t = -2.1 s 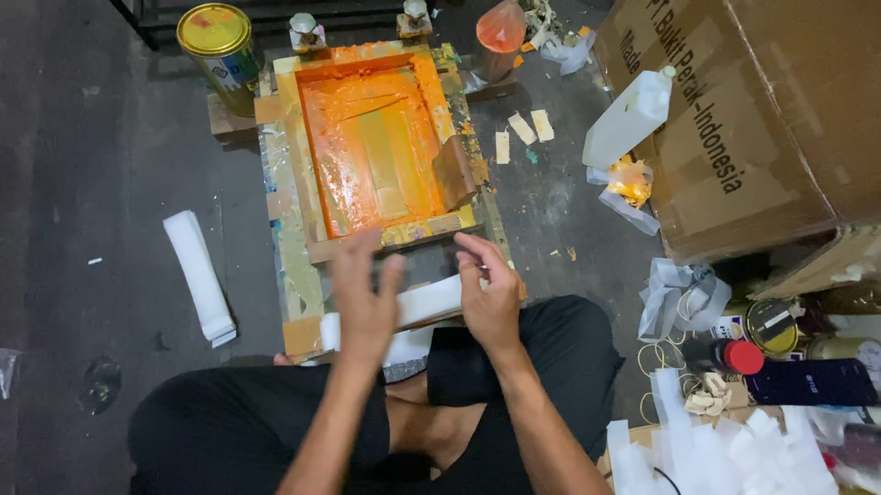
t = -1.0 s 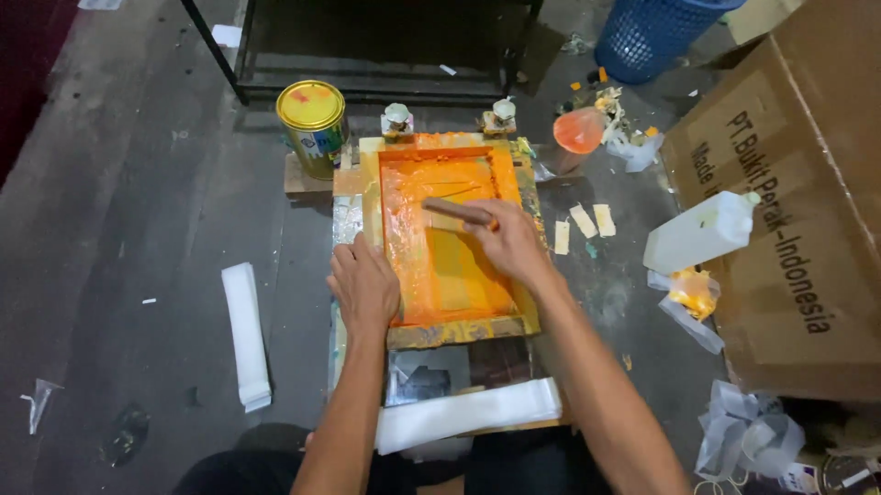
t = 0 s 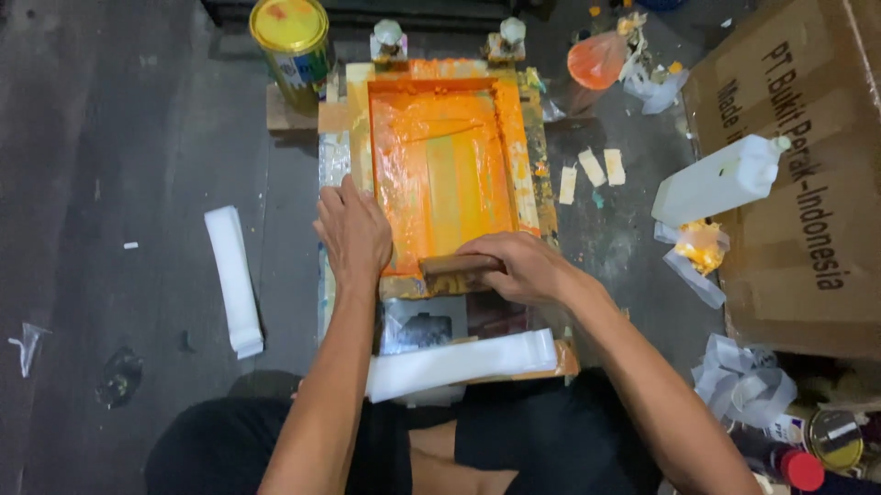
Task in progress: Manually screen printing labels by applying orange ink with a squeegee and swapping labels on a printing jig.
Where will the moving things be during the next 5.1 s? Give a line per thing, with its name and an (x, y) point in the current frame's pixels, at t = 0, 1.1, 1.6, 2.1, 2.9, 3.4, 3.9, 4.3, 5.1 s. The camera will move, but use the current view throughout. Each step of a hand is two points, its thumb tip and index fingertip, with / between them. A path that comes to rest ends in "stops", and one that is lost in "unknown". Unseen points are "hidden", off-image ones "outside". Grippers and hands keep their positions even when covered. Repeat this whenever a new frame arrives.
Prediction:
wooden squeegee: (460, 267) (456, 262) (450, 161) (454, 251) (446, 180) (454, 258) (442, 147) (443, 215) (451, 132)
wooden screen frame with orange ink: (443, 176) (438, 166) (450, 189) (435, 160) (444, 182) (436, 166) (444, 186) (436, 176) (449, 172)
left hand: (365, 191)/(354, 180) (360, 182)/(349, 171) (367, 198)/(358, 184) (359, 174)/(349, 164) (366, 193)/(353, 180) (358, 180)/(346, 168) (345, 197)/(351, 186) (352, 188)/(349, 186) (368, 174)/(356, 177)
right hand: (487, 273)/(456, 257) (476, 270)/(454, 253) (465, 169)/(450, 154) (478, 261)/(454, 242) (463, 190)/(445, 173) (480, 264)/(458, 252) (458, 159)/(440, 139) (456, 221)/(439, 209) (470, 146)/(450, 124)

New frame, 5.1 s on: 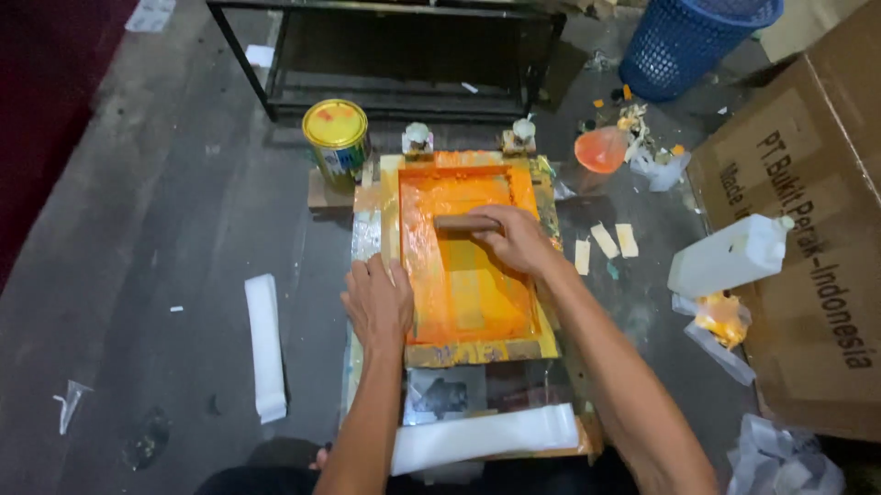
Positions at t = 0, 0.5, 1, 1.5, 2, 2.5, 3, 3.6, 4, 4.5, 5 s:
wooden squeegee: (467, 223) (468, 313) (468, 291) (464, 270) (471, 331) (463, 243) (467, 321) (464, 240) (462, 261) (468, 327) (459, 236)
wooden screen frame with orange ink: (465, 257) (453, 250) (450, 253) (462, 267) (451, 249) (464, 280) (450, 247) (460, 258) (458, 261) (450, 245) (462, 269)
left hand: (394, 260)/(382, 262) (389, 257)/(378, 263) (388, 263)/(376, 265) (391, 274)/(381, 275) (383, 257)/(374, 258) (392, 280)/(381, 280) (385, 259)/(374, 259) (390, 261)/(381, 264) (394, 268)/(380, 271) (384, 252)/(373, 254) (391, 275)/(380, 275)
right hand: (484, 234)/(466, 216) (484, 317)/(466, 305) (488, 300)/(471, 287) (479, 280)/(466, 265) (488, 338)/(470, 327) (482, 251)/(466, 238) (488, 323)/(469, 315) (487, 251)/(467, 235) (479, 271)/(464, 255) (487, 335)/(472, 325) (479, 243)/(462, 234)

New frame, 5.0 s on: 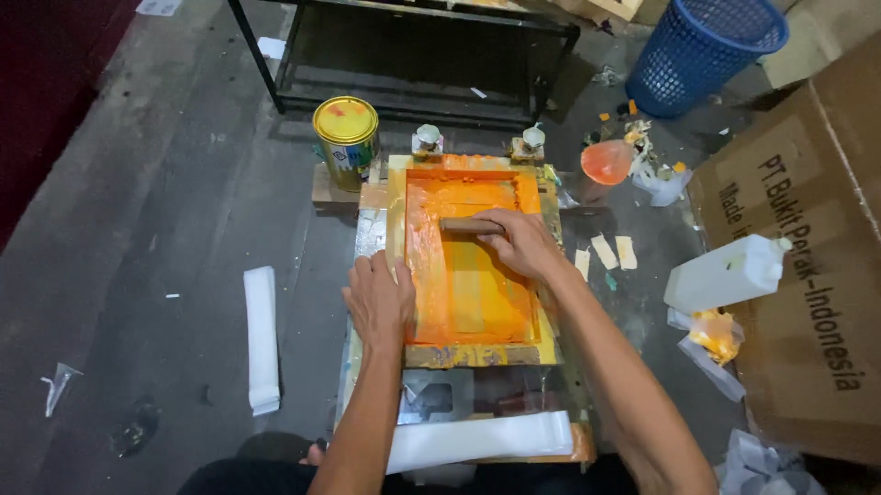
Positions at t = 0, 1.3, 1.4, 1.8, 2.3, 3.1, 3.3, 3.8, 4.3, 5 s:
wooden squeegee: (471, 226) (481, 223) (484, 236) (525, 392) (589, 418) (656, 416) (603, 367) (569, 337) (608, 285) (608, 285)
wooden screen frame with orange ink: (471, 258) (470, 254) (469, 251) (452, 243) (458, 237) (459, 235) (463, 234) (462, 237) (468, 240) (479, 206)
left hand: (399, 259)/(387, 259) (399, 251)/(386, 253) (398, 251)/(386, 253) (396, 259)/(380, 262) (399, 295)/(386, 291) (393, 309)/(376, 290) (411, 314)/(384, 288) (411, 320)/(381, 286) (418, 367)/(386, 298) (428, 297)/(382, 248)
right hand: (490, 234)/(473, 223) (494, 231)/(479, 220) (492, 243)/(477, 229) (497, 344)/(482, 333) (530, 339)/(532, 335) (610, 337)/(613, 333) (567, 314)/(577, 322) (539, 308)/(554, 303) (555, 357)/(570, 339) (481, 379)/(476, 361)

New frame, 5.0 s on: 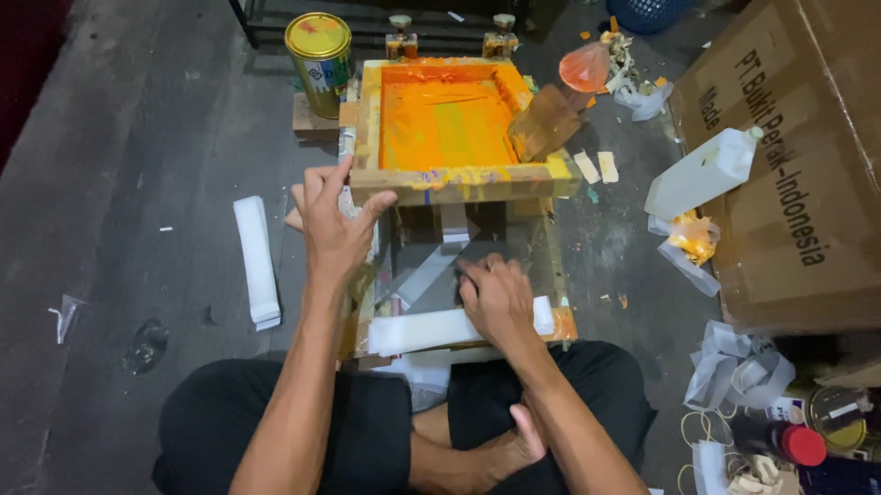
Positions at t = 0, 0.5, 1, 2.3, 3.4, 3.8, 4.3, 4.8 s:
wooden screen frame with orange ink: (454, 127) (453, 114) (451, 114) (444, 162) (454, 149) stops
translucent white label strip: (453, 220) (449, 209) (447, 219) (465, 234) (274, 238) (273, 235) (253, 241) hidden
left hand: (402, 193)/(355, 153) (393, 162)/(344, 131) (388, 156)/(339, 127) (397, 268)/(374, 251) (253, 246)/(256, 251) (263, 256)/(269, 257) (243, 229)/(241, 229) (397, 322)/(392, 310)
right hand: (464, 281)/(459, 268) (462, 273)/(462, 253) (460, 278)/(460, 259) (506, 222)/(505, 210) (284, 256)/(282, 248) (289, 262)/(288, 255) (277, 233)/(277, 226) (472, 315)/(473, 293)

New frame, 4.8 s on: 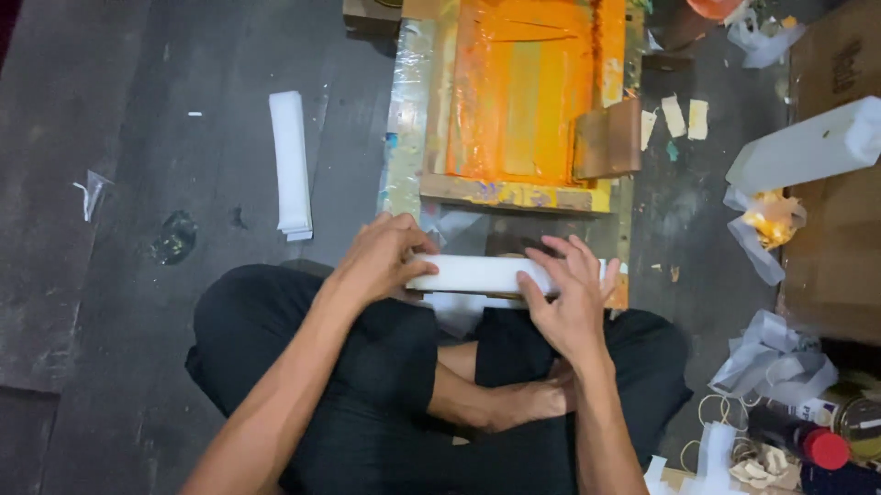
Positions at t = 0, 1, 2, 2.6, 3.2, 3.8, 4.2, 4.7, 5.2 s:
wooden screen frame with orange ink: (524, 89) (509, 89) (536, 19) (545, 13) stops
translucent white label strip: (507, 275) (538, 249) (524, 180) (516, 150) stops
left hand: (435, 271)/(431, 256) (434, 209)/(423, 180) (431, 76)/(413, 64) (431, 60)/(418, 49) stops
right hand: (521, 277)/(526, 252) (602, 286)/(608, 267) (535, 244)/(531, 225) (508, 218)/(509, 194) (509, 209)/(511, 191) stops

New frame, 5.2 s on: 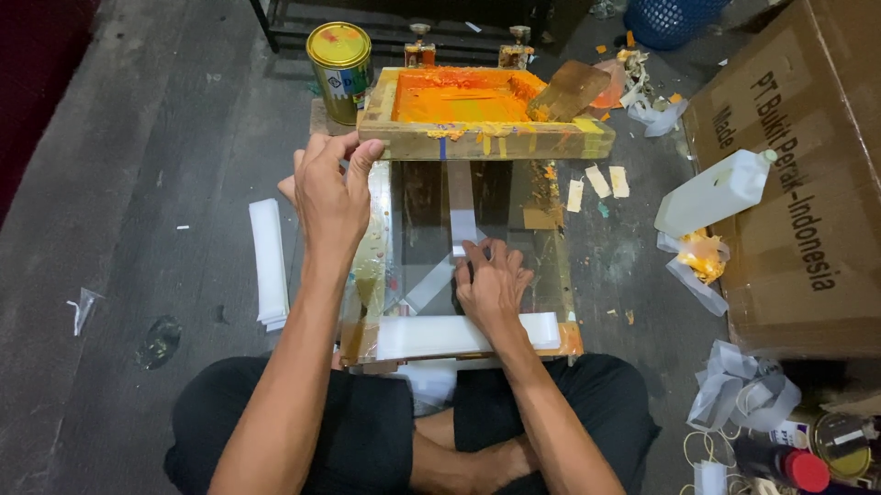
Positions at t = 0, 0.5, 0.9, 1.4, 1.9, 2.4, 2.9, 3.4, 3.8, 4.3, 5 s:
wooden squeegee: (569, 91) (569, 91) (569, 91) (569, 91) (569, 91) (569, 91) (569, 91) (569, 91) (569, 91) (569, 91) (539, 210)
wooden screen frame with orange ink: (476, 109) (476, 109) (476, 109) (475, 109) (477, 108) (477, 108) (476, 111) (477, 112) (473, 148) (464, 172) (462, 182)
translucent white label strip: (461, 206) (463, 207) (466, 206) (465, 206) (464, 206) (464, 207) (464, 208) (465, 209) (473, 247) hidden hidden
left hand: (380, 138)/(369, 136) (381, 139)/(370, 137) (383, 139)/(370, 140) (381, 138)/(371, 139) (383, 139)/(370, 137) (383, 140)/(371, 141) (383, 140)/(370, 140) (384, 142)/(375, 141) (398, 229)/(383, 212) (394, 269)/(388, 253) (410, 176)/(380, 174)
right hand: (463, 259)/(463, 244) (461, 263)/(465, 248) (463, 264)/(467, 248) (463, 264)/(468, 247) (460, 265)/(466, 245) (462, 265)/(466, 249) (461, 266)/(466, 250) (467, 267)/(476, 243) (483, 289)/(485, 270) (488, 286)/(488, 267) (522, 222)/(552, 216)

